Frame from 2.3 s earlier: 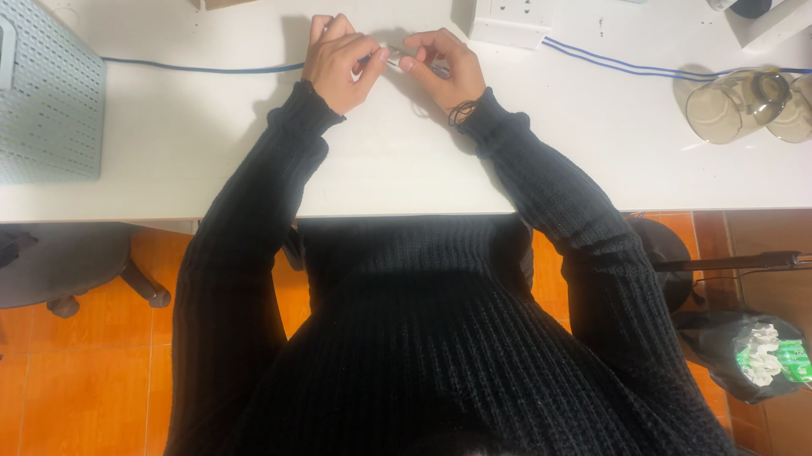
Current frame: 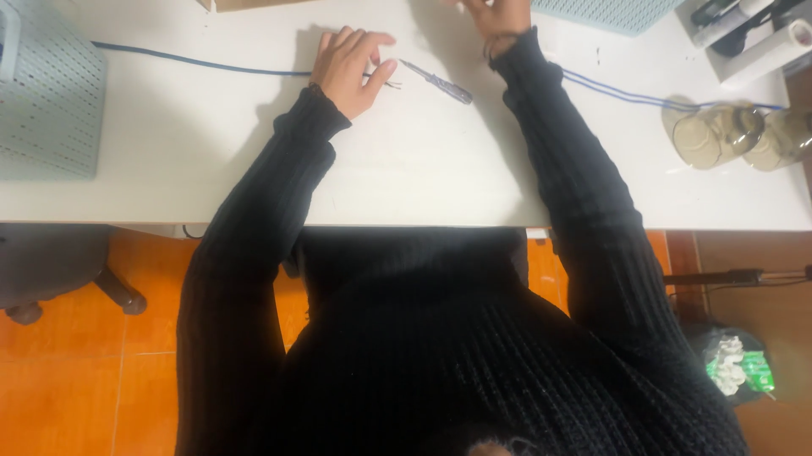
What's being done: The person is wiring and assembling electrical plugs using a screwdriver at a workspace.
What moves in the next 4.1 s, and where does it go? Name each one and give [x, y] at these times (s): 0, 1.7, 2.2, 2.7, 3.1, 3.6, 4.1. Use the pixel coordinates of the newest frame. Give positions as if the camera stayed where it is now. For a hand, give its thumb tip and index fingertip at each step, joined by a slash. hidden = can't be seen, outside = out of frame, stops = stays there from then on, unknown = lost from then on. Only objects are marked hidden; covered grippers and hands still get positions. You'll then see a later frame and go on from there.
clear-handled screwdriver: [439, 84] hidden [453, 54] [442, 55] [434, 56] [435, 62] [438, 63]
pink two-pin plug body: hidden [400, 65] [405, 79] [408, 85] [413, 88] [413, 96] [416, 97]
pink plug cover: hidden [398, 62] [403, 77] [406, 82] [410, 85] [412, 94] [414, 94]
left hand: [392, 62]/[392, 51] [405, 77]/[406, 56] [416, 91]/[406, 72] [422, 97]/[404, 80] [424, 102]/[405, 87] [426, 111]/[407, 93] [425, 110]/[409, 94]

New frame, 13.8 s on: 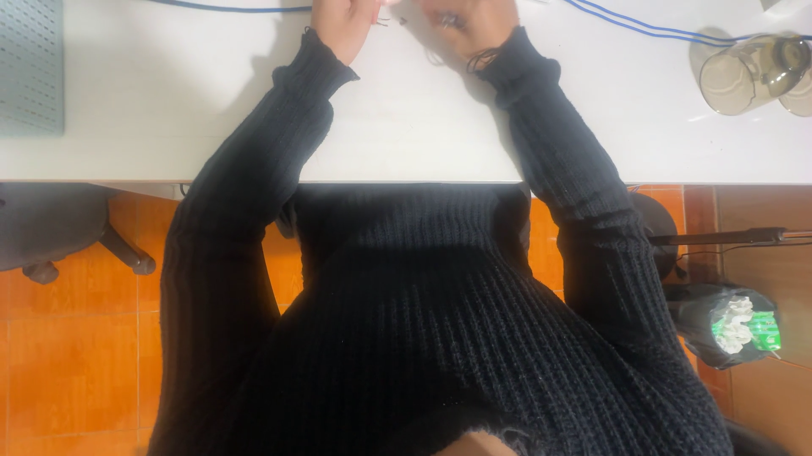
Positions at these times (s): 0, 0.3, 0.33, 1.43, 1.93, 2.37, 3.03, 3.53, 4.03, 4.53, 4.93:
clear-handled screwdriver: hidden [455, 20] [456, 21] [462, 34] outside outside outside outside outside [448, 3] outside
pink two-pin plug body: [381, 5] [411, 19] [412, 20] [413, 55] stops
pink plug cover: hidden [413, 17] [415, 18] [433, 24] [452, 13] [456, 16] [456, 16] hidden hidden hidden hidden
left hand: outside/[375, 15] outside outside [401, 38]/[391, 15] [421, 62]/[407, 53] [423, 61]/[410, 55] [424, 64]/[405, 57] [423, 63]/[401, 58] [422, 64]/[400, 60] [423, 67]/[406, 63] [423, 64]/[412, 52]

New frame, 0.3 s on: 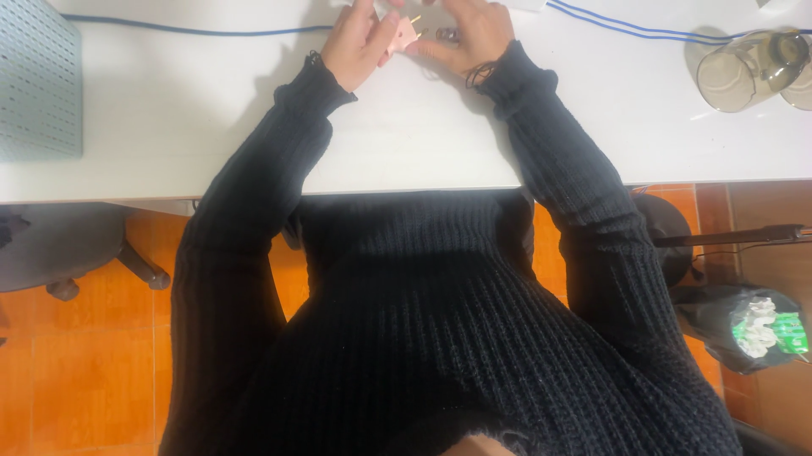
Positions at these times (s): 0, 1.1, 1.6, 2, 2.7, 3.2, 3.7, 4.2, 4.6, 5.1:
clear-handled screwdriver: [445, 34] [452, 46] [464, 10] [459, 10] [446, 12] [437, 12] [436, 13] [435, 17] [441, 9] [460, 31]
pink two-pin plug body: [405, 35] [408, 68] [405, 65] [409, 67] [408, 68] [406, 65] [407, 67] [405, 66] [407, 66] [406, 75]
pink plug cover: [402, 34] [420, 38] [442, 27] [446, 29] [446, 29] hidden hidden hidden hidden [436, 37]
left hand: [392, 13]/[399, 9] [395, 52]/[385, 31] [416, 75]/[402, 66] [418, 74]/[405, 69] [419, 76]/[400, 71] [418, 75]/[396, 72] [417, 76]/[395, 73] [418, 79]/[402, 76] [418, 76]/[407, 66] [411, 47]/[401, 44]
right hand: [403, 48]/[426, 12] [414, 58]/[423, 33] [453, 19]/[463, 15] unknown

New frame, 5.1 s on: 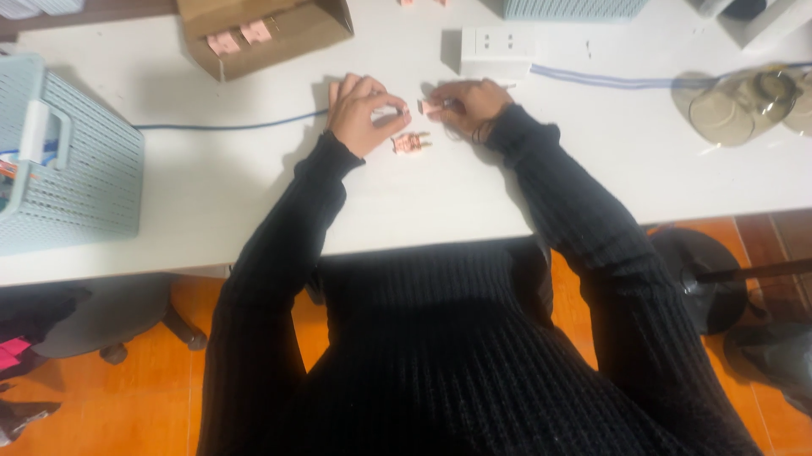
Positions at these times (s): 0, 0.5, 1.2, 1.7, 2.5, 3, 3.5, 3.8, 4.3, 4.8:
clear-handled screwdriver: [450, 103] [457, 75] [453, 75] [447, 79] [443, 74] [443, 74] [443, 74] [443, 74] hidden hidden
left hand: [411, 119]/[402, 116] [413, 124]/[407, 97] [364, 103]/[361, 115] [365, 93]/[363, 104] [388, 100]/[377, 119] [391, 111]/[381, 128] [393, 118]/[386, 133] [402, 130]/[394, 136] [412, 144]/[399, 137] [400, 123]/[403, 124]
right hand: [429, 114]/[431, 100] [451, 76]/[444, 69] [469, 83]/[459, 74] [458, 80]/[454, 81] [400, 110]/[401, 109] [408, 111]/[409, 95] [407, 112]/[407, 114] [418, 114]/[416, 111] [422, 130]/[426, 128] [421, 127]/[427, 130]

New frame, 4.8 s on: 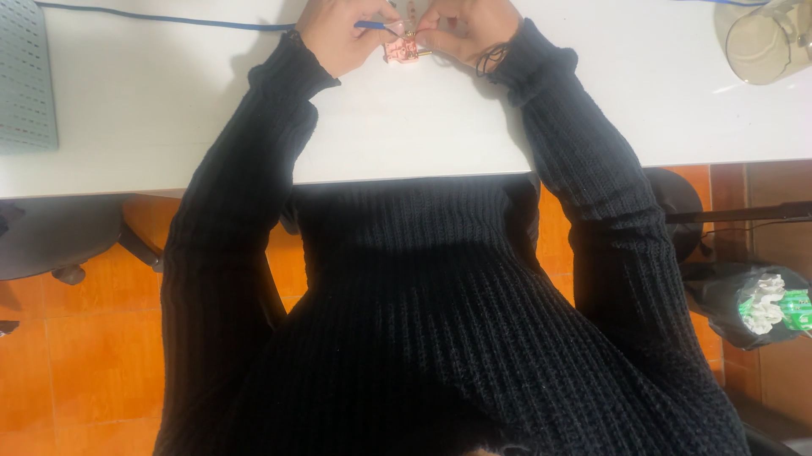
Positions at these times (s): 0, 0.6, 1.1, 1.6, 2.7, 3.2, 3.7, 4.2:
left hand: [395, 28]/[397, 31] [397, 22]/[400, 26] [403, 17]/[406, 22] [402, 23]/[393, 37] [393, 8]/[382, 27] [390, 9]/[381, 33] [401, 37]/[388, 39] [401, 64]/[398, 37]
right hand: [419, 37]/[426, 41] [404, 30]/[413, 27] [409, 13]/[405, 12] [410, 16]/[408, 15] [417, 3]/[420, 13] [414, 9]/[415, 11] [408, 19]/[414, 26] [405, 39]/[408, 44]

